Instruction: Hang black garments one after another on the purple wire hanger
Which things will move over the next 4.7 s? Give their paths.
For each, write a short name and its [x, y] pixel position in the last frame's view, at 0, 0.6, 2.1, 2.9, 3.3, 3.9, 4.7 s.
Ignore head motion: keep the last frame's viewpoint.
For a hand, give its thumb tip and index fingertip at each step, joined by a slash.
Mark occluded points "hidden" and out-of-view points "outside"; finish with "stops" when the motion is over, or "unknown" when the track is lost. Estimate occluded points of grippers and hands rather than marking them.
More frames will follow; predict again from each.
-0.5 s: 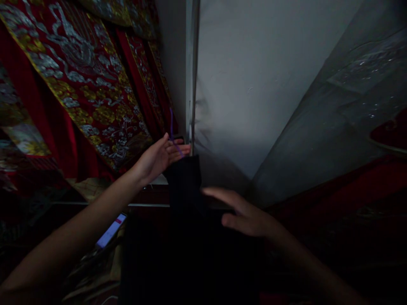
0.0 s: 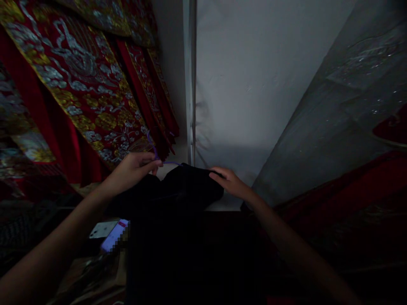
black short-sleeved dress: [178, 216] [191, 196] [196, 205] [197, 204] [200, 202] [194, 201] [199, 201]
purple wire hanger: [162, 174] [187, 132] [190, 140] stops
left hand: [162, 162]/[155, 171] [187, 181]/[188, 174] [203, 212]/[202, 212] [194, 186]/[193, 190] [191, 139]/[192, 142] [192, 148]/[189, 155] [195, 144]/[190, 153]
right hand: [210, 174]/[205, 172] [239, 135]/[239, 135] [200, 217]/[199, 224] [195, 212]/[197, 221] [196, 203]/[199, 212] [196, 149]/[196, 154] [195, 145]/[193, 145]

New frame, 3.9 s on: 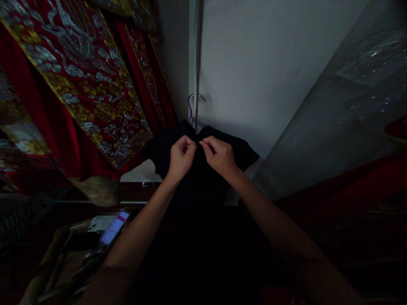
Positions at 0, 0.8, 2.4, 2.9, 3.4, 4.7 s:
black short-sleeved dress: [198, 197] [202, 196] [176, 213] [194, 220] [216, 219] [204, 202]
left hand: [196, 143]/[193, 150] [199, 139]/[193, 148] [155, 174]/[160, 172] [191, 184]/[195, 175] [206, 209]/[202, 212] [164, 171]/[161, 173]
right hand: [201, 144]/[200, 149] [199, 139]/[196, 139] [200, 193]/[193, 190] [196, 194]/[197, 192] [259, 152]/[250, 153] [208, 130]/[222, 140]

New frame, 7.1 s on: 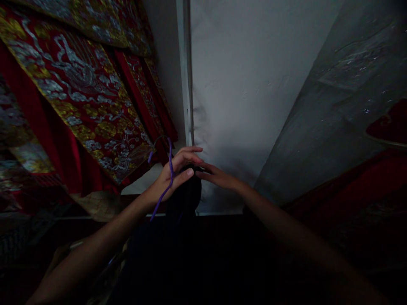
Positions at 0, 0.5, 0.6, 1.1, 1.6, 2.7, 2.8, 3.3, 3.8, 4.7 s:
black short-sleeved dress: [172, 227] [198, 216] [206, 206] [203, 209] [181, 211] [202, 207] [197, 207] [199, 206] [193, 200] [195, 248]
purple wire hanger: [167, 195] [204, 154] [213, 140] [195, 148] stops
left hand: [193, 171]/[201, 164] [159, 168]/[165, 166] [146, 178]/[162, 176] [171, 214]/[170, 211] [171, 237]/[172, 233] [202, 222]/[203, 222] [199, 220]/[201, 220] [199, 160]/[201, 161] [139, 146]/[142, 152] [193, 203]/[195, 202]
right hand: [194, 176]/[188, 167] [248, 158]/[247, 157] [254, 149]/[253, 149] [255, 174]/[253, 172] [192, 195]/[192, 208] [203, 157]/[205, 166] [203, 148]/[204, 157] [201, 155]/[201, 168] [196, 184]/[196, 195] [191, 213]/[190, 223]

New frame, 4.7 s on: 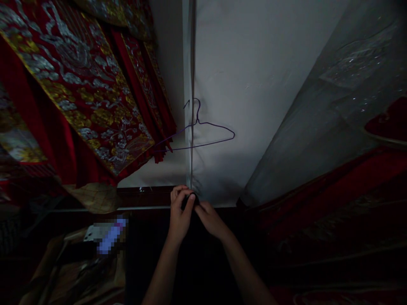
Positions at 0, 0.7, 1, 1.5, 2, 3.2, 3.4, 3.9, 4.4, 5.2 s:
black short-sleeved dress: [194, 237] [196, 210] [199, 208] [194, 206] [195, 205] [201, 200] [199, 199] [195, 217] [182, 215] [196, 199]
purple wire hanger: [197, 134] [197, 134] [207, 140] [208, 141] [208, 143] [198, 137] [201, 136] [189, 156] [159, 173] [191, 138]
left hand: [192, 195]/[194, 194] [175, 203]/[174, 207] [162, 176]/[163, 179] [158, 166]/[152, 171] [169, 146]/[172, 145] [157, 141]/[156, 143] [162, 133]/[163, 135] [183, 141]/[191, 144] [160, 164]/[157, 168] [186, 186]/[188, 184]
right hand: [190, 204]/[189, 213] [205, 146]/[205, 157] [220, 151]/[229, 160] [217, 158]/[222, 167] [217, 162]/[216, 168] [246, 142]/[229, 146] [234, 152]/[230, 150] [216, 206]/[205, 190] [209, 168]/[205, 170] [240, 144]/[235, 144]

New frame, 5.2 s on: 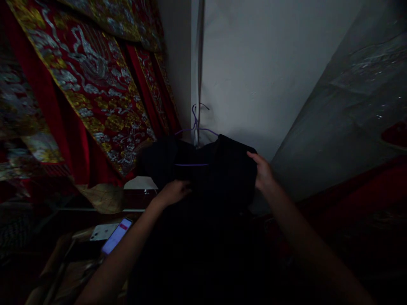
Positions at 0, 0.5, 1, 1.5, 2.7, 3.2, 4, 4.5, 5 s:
black short-sleeved dress: [200, 205] [200, 203] [199, 205] [200, 206] [197, 200] [199, 195] [202, 199] [208, 229] [207, 208]
left hand: [190, 191]/[192, 189] [198, 211]/[198, 208] [196, 213]/[187, 194] [199, 216]/[202, 211] [197, 187]/[200, 178] [197, 146]/[197, 147] [166, 183]/[167, 184] [211, 192]/[212, 193] [190, 202]/[192, 201]
right hand: [245, 151]/[240, 151] [202, 211]/[202, 214] [197, 209]/[200, 215] [200, 210]/[203, 215] [205, 152]/[203, 159] [204, 167]/[204, 172] [204, 198]/[205, 205] [201, 208]/[200, 196] [207, 156]/[204, 149]

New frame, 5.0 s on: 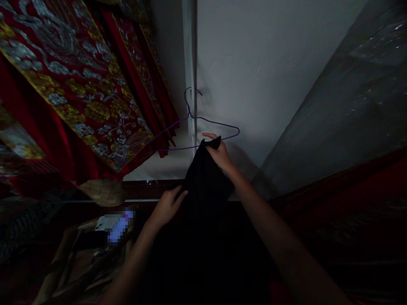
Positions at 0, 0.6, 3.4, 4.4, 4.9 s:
black short-sleeved dress: [207, 199] [194, 191] [198, 187] [185, 194] [199, 192]
purple wire hanger: [191, 131] [194, 135] [215, 125] [197, 133] [197, 133]
left hand: [189, 193]/[191, 192] [154, 158]/[154, 159] unknown
right hand: [206, 146]/[203, 138] [214, 151]/[216, 153] [225, 147]/[236, 132] [200, 199]/[202, 210] [193, 199]/[194, 210]

